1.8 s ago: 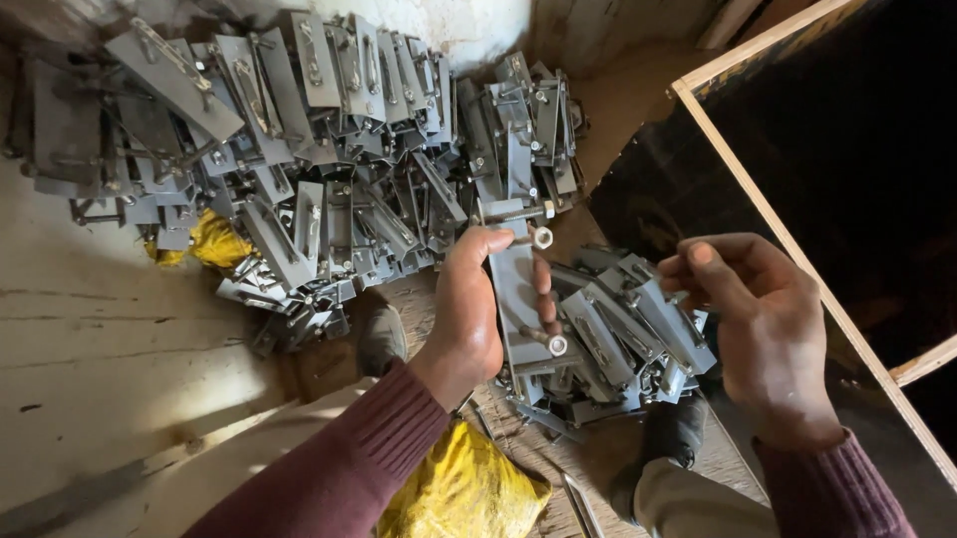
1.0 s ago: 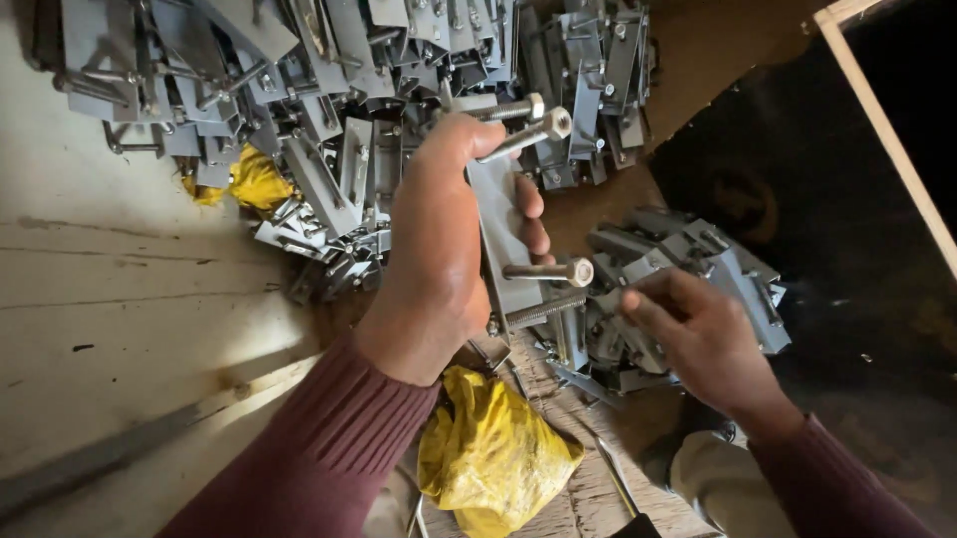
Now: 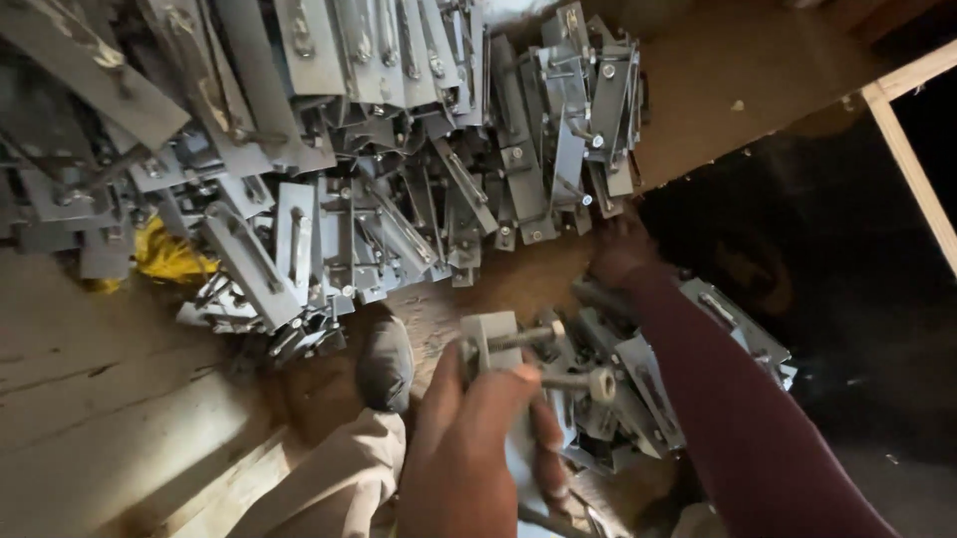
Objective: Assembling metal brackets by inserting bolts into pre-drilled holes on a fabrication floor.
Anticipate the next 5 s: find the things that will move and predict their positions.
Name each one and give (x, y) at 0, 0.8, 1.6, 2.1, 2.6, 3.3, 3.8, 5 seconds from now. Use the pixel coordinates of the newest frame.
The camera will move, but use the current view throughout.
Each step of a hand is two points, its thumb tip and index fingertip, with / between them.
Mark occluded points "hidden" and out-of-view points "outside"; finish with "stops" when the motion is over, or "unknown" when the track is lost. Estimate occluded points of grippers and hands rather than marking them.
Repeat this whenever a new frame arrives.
grey angle bracket with four bolts: (516, 426) (461, 378) (504, 379) (533, 391) (615, 475) (636, 456) (627, 444) (641, 460)
left hand: (539, 308)/(576, 350) (461, 303)/(483, 310) (485, 306)/(502, 307) (469, 279)/(531, 284) (593, 388)/(612, 322) (676, 400)/(624, 295) (649, 379)/(595, 294) (667, 382)/(645, 325)
right hand: (588, 260)/(603, 226) (597, 255)/(588, 219) (589, 238)/(598, 210) (623, 283)/(619, 280) outside outside (697, 530)/outside outside

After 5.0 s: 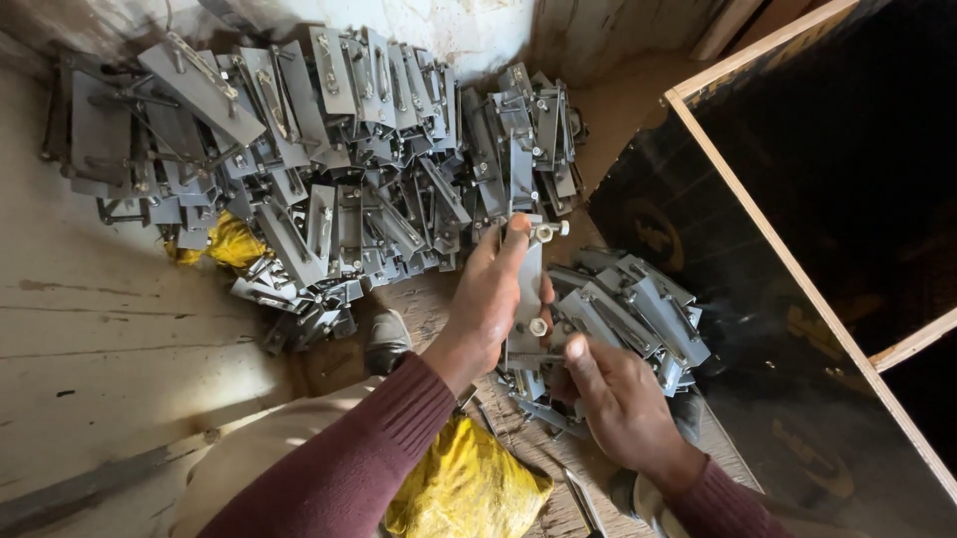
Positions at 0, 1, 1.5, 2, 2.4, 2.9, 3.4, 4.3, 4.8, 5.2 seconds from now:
grey angle bracket with four bolts: (528, 294) (523, 290) (518, 285) (520, 285) (517, 281) (526, 284) (530, 294) (538, 303) (573, 340) (574, 341)
small silver hex nut: hidden hidden (561, 350) (561, 350) (562, 347) (566, 353) hidden hidden (574, 422) (575, 425)
left hand: (518, 218)/(534, 224) (508, 220)/(524, 218) (503, 219)/(527, 222) (503, 224)/(518, 211) (493, 212)/(510, 205) (503, 216)/(515, 206) (509, 222)/(530, 222) (527, 229)/(563, 258) (590, 274)/(595, 310) (589, 276)/(597, 317)
right hand: (572, 349)/(566, 381) (561, 358)/(561, 368) (547, 364)/(555, 345) (558, 362)/(560, 364) (547, 369)/(559, 363) (546, 369)/(566, 342) (557, 365)/(565, 369) (569, 352)/(578, 378) (632, 286)/(620, 294) (636, 285)/(621, 299)

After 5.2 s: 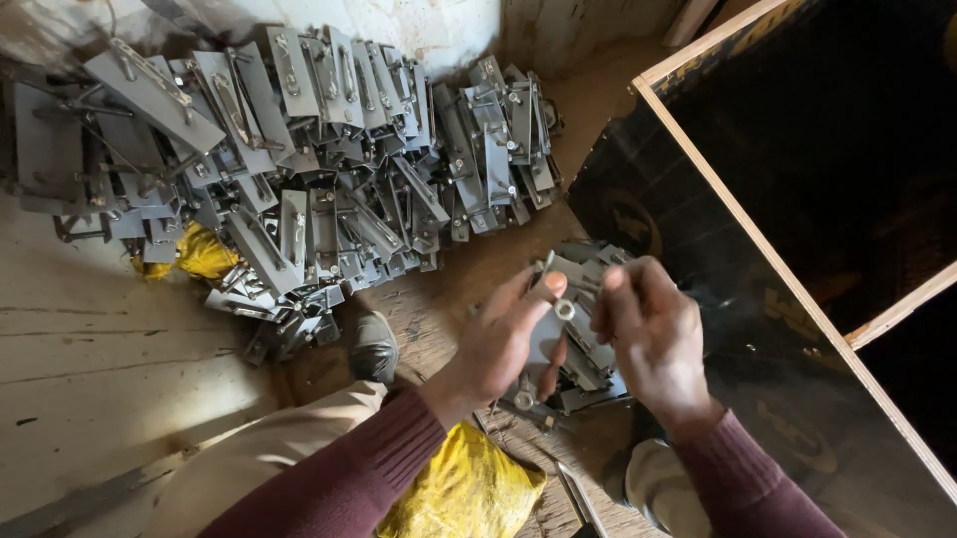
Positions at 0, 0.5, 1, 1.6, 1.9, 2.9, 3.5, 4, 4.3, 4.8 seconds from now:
grey angle bracket with four bolts: (544, 338) (547, 337) (543, 333) (533, 322) (488, 281) (498, 287) (516, 293) stops
small silver hex nut: (549, 423) (557, 423) (555, 421) (551, 407) (529, 351) hidden hidden hidden hidden hidden
left hand: (555, 271)/(567, 312) (561, 270)/(574, 313) (556, 267)/(569, 308) (541, 253)/(563, 288) (460, 216)/(503, 238) (533, 252)/(500, 247) (561, 275)/(521, 254) (565, 274)/(526, 253) (563, 274)/(523, 257) (566, 280)/(529, 263)
right hand: (605, 277)/(591, 292) (611, 274)/(582, 315) (593, 293)/(594, 282) (583, 302)/(564, 340) (531, 369)/(538, 337) (558, 310)/(574, 269) (578, 289)/(563, 275) (571, 295)/(566, 282) (584, 287)/(570, 285) (573, 290)/(563, 303)

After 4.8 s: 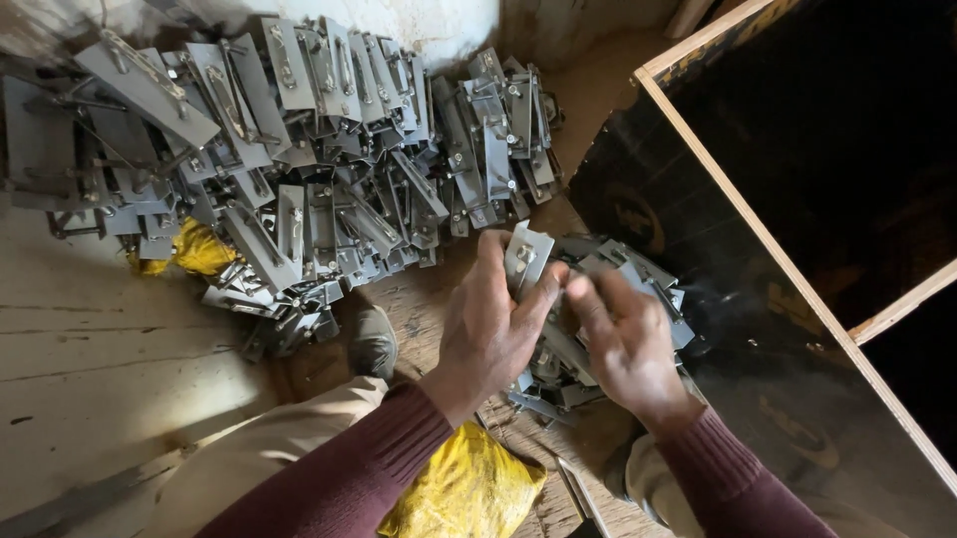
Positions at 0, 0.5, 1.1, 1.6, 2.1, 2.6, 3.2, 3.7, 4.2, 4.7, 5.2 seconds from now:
grey angle bracket with four bolts: (520, 290) (522, 292) (520, 291) (515, 288) (527, 296) (497, 277) (481, 279) (485, 278) stops
left hand: (567, 275)/(529, 258) (570, 280)/(535, 268) (564, 280)/(534, 266) (560, 273)/(528, 261) (571, 283)/(537, 269) (535, 248)/(499, 241) (515, 234)/(485, 244) (513, 240)/(498, 257) (512, 238)/(491, 260) (520, 244)/(501, 264) (521, 243)/(503, 262)
right hand: (575, 284)/(564, 298) (589, 274)/(558, 322) (571, 292)/(553, 311) (566, 287)/(552, 303) (576, 281)/(555, 329) (539, 321)/(538, 317) (532, 337)/(546, 332) (530, 339)/(551, 338) (525, 342)/(544, 328) (535, 337)/(552, 361) (523, 347)/(537, 342)

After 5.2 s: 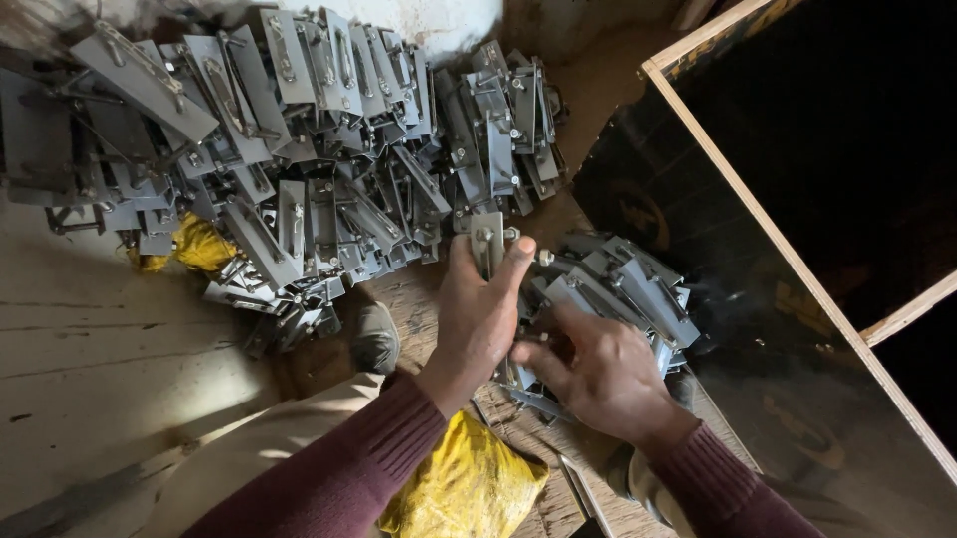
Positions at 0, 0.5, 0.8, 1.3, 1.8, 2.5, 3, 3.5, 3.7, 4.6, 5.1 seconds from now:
grey angle bracket with four bolts: (490, 282) (487, 282) (488, 284) (484, 284) (514, 292) (522, 306) (531, 307) (542, 300) (543, 293) (526, 381) (503, 367)
left hand: (524, 243)/(506, 261) (521, 241)/(497, 261) (518, 242)/(498, 262) (515, 240)/(494, 264) (562, 267)/(523, 263) (518, 241)/(542, 249) (509, 245)/(551, 243) (528, 248)/(550, 266) (520, 233)/(541, 254) (427, 246)/(453, 239) (489, 276)/(503, 283)
right hand: (526, 349)/(540, 343) (521, 351)/(534, 327) (533, 340)/(548, 361) (528, 343)/(546, 349) (556, 296)/(569, 270) (619, 256)/(571, 289) (598, 269)/(538, 294) (586, 296)/(536, 297) (568, 300)/(551, 274) (506, 264)/(515, 246) (489, 179)/(531, 176)

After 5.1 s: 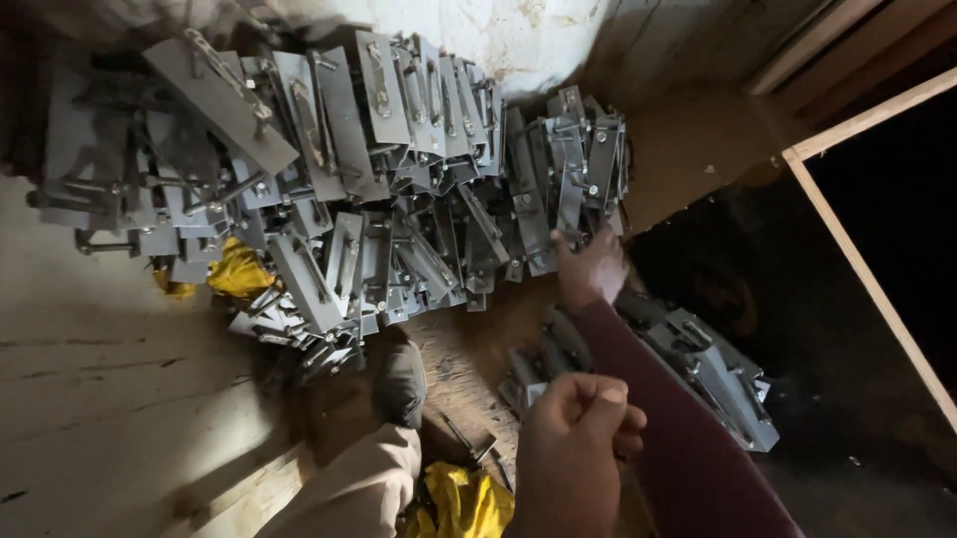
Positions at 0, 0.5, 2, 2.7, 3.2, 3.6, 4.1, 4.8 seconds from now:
grey angle bracket with four bolts: (571, 194) (570, 195) (673, 421) (640, 424) (628, 396) (672, 427) (683, 433) (663, 414)
left hand: (612, 386)/(627, 396) (565, 342)/(579, 346) (649, 331)/(663, 358) (638, 342)/(634, 343) (669, 371)/(615, 342) (698, 399)/(663, 363) (714, 408)/(678, 373) (696, 388)/(659, 353)
right hand: (556, 233)/(598, 234) (562, 227)/(590, 226) (719, 464)/(687, 419) (732, 442)/(715, 408) (718, 428)/(723, 380) (717, 396)/(688, 406) (740, 393)/(695, 418) (740, 401)/(681, 440)

